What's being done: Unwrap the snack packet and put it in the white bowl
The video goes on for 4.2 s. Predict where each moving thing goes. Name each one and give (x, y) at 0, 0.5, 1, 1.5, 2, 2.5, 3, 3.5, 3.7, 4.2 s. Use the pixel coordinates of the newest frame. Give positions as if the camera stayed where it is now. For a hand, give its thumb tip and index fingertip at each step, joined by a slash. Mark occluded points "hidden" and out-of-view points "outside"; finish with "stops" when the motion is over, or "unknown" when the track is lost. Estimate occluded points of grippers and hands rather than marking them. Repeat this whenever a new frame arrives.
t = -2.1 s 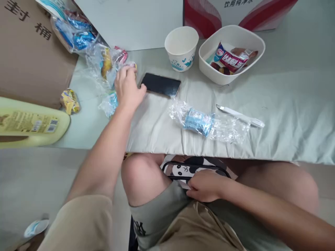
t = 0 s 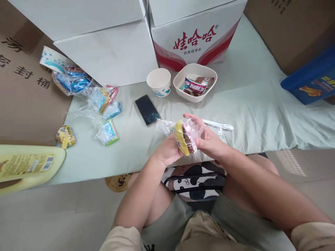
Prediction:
red and yellow snack packet: (185, 137) (179, 129) (176, 127) (177, 129) (179, 128) (179, 128) (180, 127) (159, 119) (159, 120) (163, 121)
clear plastic wrap: (190, 134) (180, 133) (179, 131) (179, 132) (180, 132) (181, 131) (182, 130) (159, 124) (160, 124) (165, 123)
blue snack packet in clear wrap: (190, 135) (190, 135) (190, 135) (190, 135) (190, 135) (190, 135) (190, 135) (190, 135) (185, 133) (243, 105)
white utility knife: (218, 125) (218, 125) (213, 122) (204, 130) (204, 130) (221, 114) (194, 132) (204, 126) (194, 140) hidden
left hand: (194, 137)/(196, 133) (180, 136)/(169, 121) (176, 132)/(167, 120) (177, 132)/(169, 121) (179, 133)/(170, 120) (180, 131)/(171, 120) (182, 133)/(175, 120) (156, 125)/(148, 118) (157, 125)/(149, 118) (161, 126)/(155, 119)
right hand: (194, 143)/(183, 116) (185, 134)/(184, 116) (215, 125)/(213, 124) (209, 125)/(206, 123) (198, 125)/(202, 124) (219, 115)/(212, 116) (192, 133)/(188, 131) (197, 129)/(197, 122) (187, 141)/(183, 129) (240, 112)/(249, 99)

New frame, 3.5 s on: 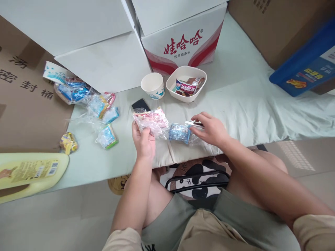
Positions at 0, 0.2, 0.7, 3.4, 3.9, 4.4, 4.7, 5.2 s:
red and yellow snack packet: (153, 121) (153, 121) (157, 122) (170, 126) (171, 126) (169, 125) (167, 125) (179, 124)
clear plastic wrap: (153, 125) (154, 125) (159, 124) (172, 130) (173, 130) (171, 128) (167, 129) (177, 127)
blue snack packet in clear wrap: (180, 133) (179, 132) (233, 102) (239, 102) stops
white utility knife: (196, 125) (188, 138) hidden (206, 122) stops
left hand: (150, 126)/(143, 120) (151, 126)/(144, 120) (155, 127)/(150, 121) (168, 130)/(165, 123) (168, 129)/(165, 123) (167, 128)/(163, 121) (163, 127)/(160, 122) (174, 132)/(169, 118)
right hand: (191, 128)/(190, 122) (182, 140)/(178, 129) (231, 109)/(238, 96) unknown

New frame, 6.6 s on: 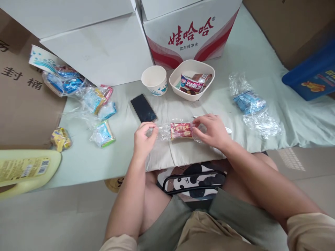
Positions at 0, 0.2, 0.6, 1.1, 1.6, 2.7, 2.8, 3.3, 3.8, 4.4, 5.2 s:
clear plastic wrap: (174, 132) (174, 133) (174, 133) (181, 136) (181, 136) (172, 136) (172, 137) (176, 137) (176, 138) (176, 139) (180, 142)
left hand: (156, 128)/(156, 129) (148, 127)/(150, 129) (148, 130)/(151, 134) (169, 137)/(169, 143) (171, 137)/(170, 143) (162, 129)/(164, 141) (163, 130)/(165, 138) (166, 135)/(169, 136) (166, 137)/(170, 137) (167, 137)/(169, 138) (171, 143)/(173, 131)
right hand: (194, 127)/(194, 126) (197, 125)/(196, 127) (196, 126)/(195, 129) (191, 131)/(191, 135) (188, 132)/(187, 130) (186, 141)/(179, 137) (188, 137)/(183, 130) (190, 133)/(188, 133) (188, 136)/(187, 138) (187, 139)/(184, 138) (189, 137)/(182, 125)

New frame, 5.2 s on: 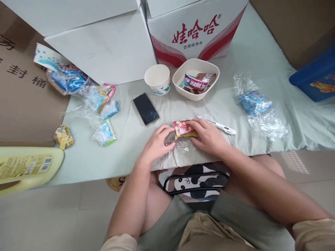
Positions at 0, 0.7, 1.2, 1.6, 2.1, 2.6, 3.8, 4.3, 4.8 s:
left hand: (173, 142)/(176, 131) (171, 139)/(174, 129) (171, 138)/(174, 130) (173, 139)/(175, 130) (173, 140)/(176, 131) (173, 140)/(176, 132) (173, 140)/(175, 135) (173, 140)/(174, 134) (167, 133)/(170, 132)
right hand: (192, 137)/(185, 124) (190, 132)/(184, 122) (191, 129)/(183, 122) (191, 130)/(183, 122) (191, 131)/(183, 123) (191, 133)/(183, 124) (191, 134)/(184, 125) stops

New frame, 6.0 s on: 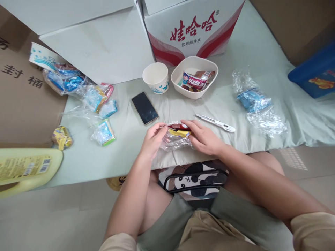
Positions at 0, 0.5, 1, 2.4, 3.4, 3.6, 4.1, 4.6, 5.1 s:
red and yellow snack packet: (179, 130) (180, 130) (190, 124) (201, 62) (208, 69) stops
clear plastic wrap: (175, 141) (174, 144) (176, 140) (177, 141) (178, 141) (177, 144) (177, 137) (176, 129) (182, 131)
left hand: (170, 126)/(168, 127) (170, 125)/(168, 128) (161, 125)/(161, 128) (162, 128)/(162, 131) (164, 129)/(164, 132) (163, 128)/(164, 129) (164, 130)/(159, 120) (156, 128)/(158, 130) (153, 130)/(157, 132)
right hand: (189, 136)/(179, 122) (184, 137)/(178, 124) (192, 128)/(185, 120) (197, 62)/(205, 59) (205, 70)/(199, 63) (189, 141)/(182, 131) (189, 139)/(184, 124) (194, 134)/(189, 120) (207, 123)/(203, 114)

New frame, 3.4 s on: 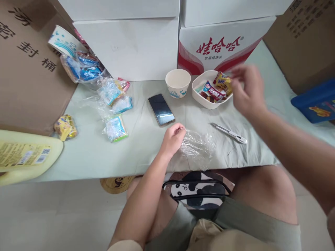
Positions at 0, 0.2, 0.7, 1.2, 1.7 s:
clear plastic wrap: (198, 145) (195, 148) (193, 141) (194, 133) (201, 136)
left hand: (184, 131)/(184, 135) (182, 130)/(182, 131) (183, 132)/(178, 122) (177, 129)/(178, 131) (174, 131)/(176, 133)
right hand: (233, 82)/(228, 76) (208, 146)/(201, 136) (204, 145)/(200, 129) (208, 140)/(205, 126) (224, 131)/(220, 123)

